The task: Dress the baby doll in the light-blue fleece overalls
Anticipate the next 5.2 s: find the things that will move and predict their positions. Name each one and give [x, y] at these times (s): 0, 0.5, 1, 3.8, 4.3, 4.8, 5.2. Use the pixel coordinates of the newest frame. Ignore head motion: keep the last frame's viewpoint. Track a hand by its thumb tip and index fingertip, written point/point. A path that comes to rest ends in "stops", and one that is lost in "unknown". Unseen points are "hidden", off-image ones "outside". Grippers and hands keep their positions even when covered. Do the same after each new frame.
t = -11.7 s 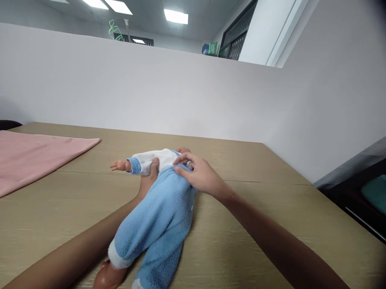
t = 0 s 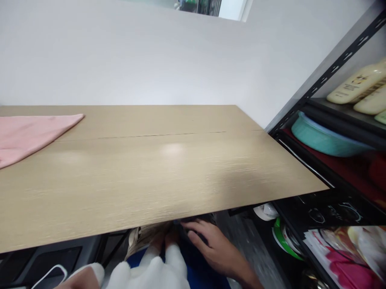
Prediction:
baby doll in white clothes: hidden [150, 242] [167, 204] [165, 143] stops
light-blue fleece overalls: hidden hidden [197, 225] [197, 225] [204, 233] [190, 212] [168, 175]
right hand: [189, 236]/[180, 229] [187, 252]/[184, 212] [186, 172]/[182, 162] [224, 184]/[221, 170] unknown

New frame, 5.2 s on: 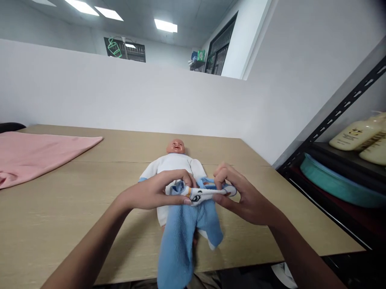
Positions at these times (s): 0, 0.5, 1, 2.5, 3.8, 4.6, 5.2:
light-blue fleece overalls: [188, 218] [192, 201] [186, 190] [182, 181] [175, 244] [173, 251] [173, 235]
left hand: [194, 204]/[194, 194] [186, 181]/[182, 174] [183, 168]/[184, 167] [172, 172]/[165, 179] [166, 233]/[162, 217] [157, 246]/[156, 241] [155, 227]/[156, 216]
right hand: [214, 197]/[217, 193] [200, 176]/[200, 169] [194, 181]/[187, 169] [188, 177]/[176, 175] [176, 233]/[171, 218] [179, 245]/[171, 229] [175, 230]/[174, 220]

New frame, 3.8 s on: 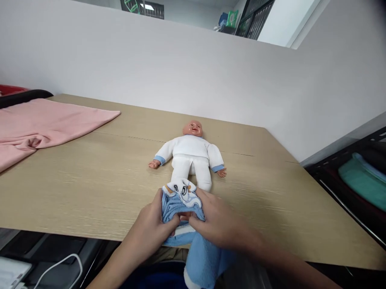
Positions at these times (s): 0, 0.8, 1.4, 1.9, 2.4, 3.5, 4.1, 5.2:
light-blue fleece overalls: [188, 225] [184, 228] [186, 215] [188, 193] [194, 200] [206, 204] [198, 204] [202, 200]
left hand: [180, 213]/[176, 197] [170, 221]/[168, 217] [169, 205]/[170, 195] [171, 189]/[170, 188] [175, 171]/[174, 168] [207, 190]/[209, 181] [197, 190]/[205, 187] [208, 206]/[211, 198]
right hand: [190, 215]/[185, 200] [191, 225]/[183, 209] [188, 212]/[188, 202] [181, 193]/[182, 165] [214, 192]/[214, 184] [219, 217]/[213, 204] [222, 222]/[213, 215] [215, 206]/[219, 201]

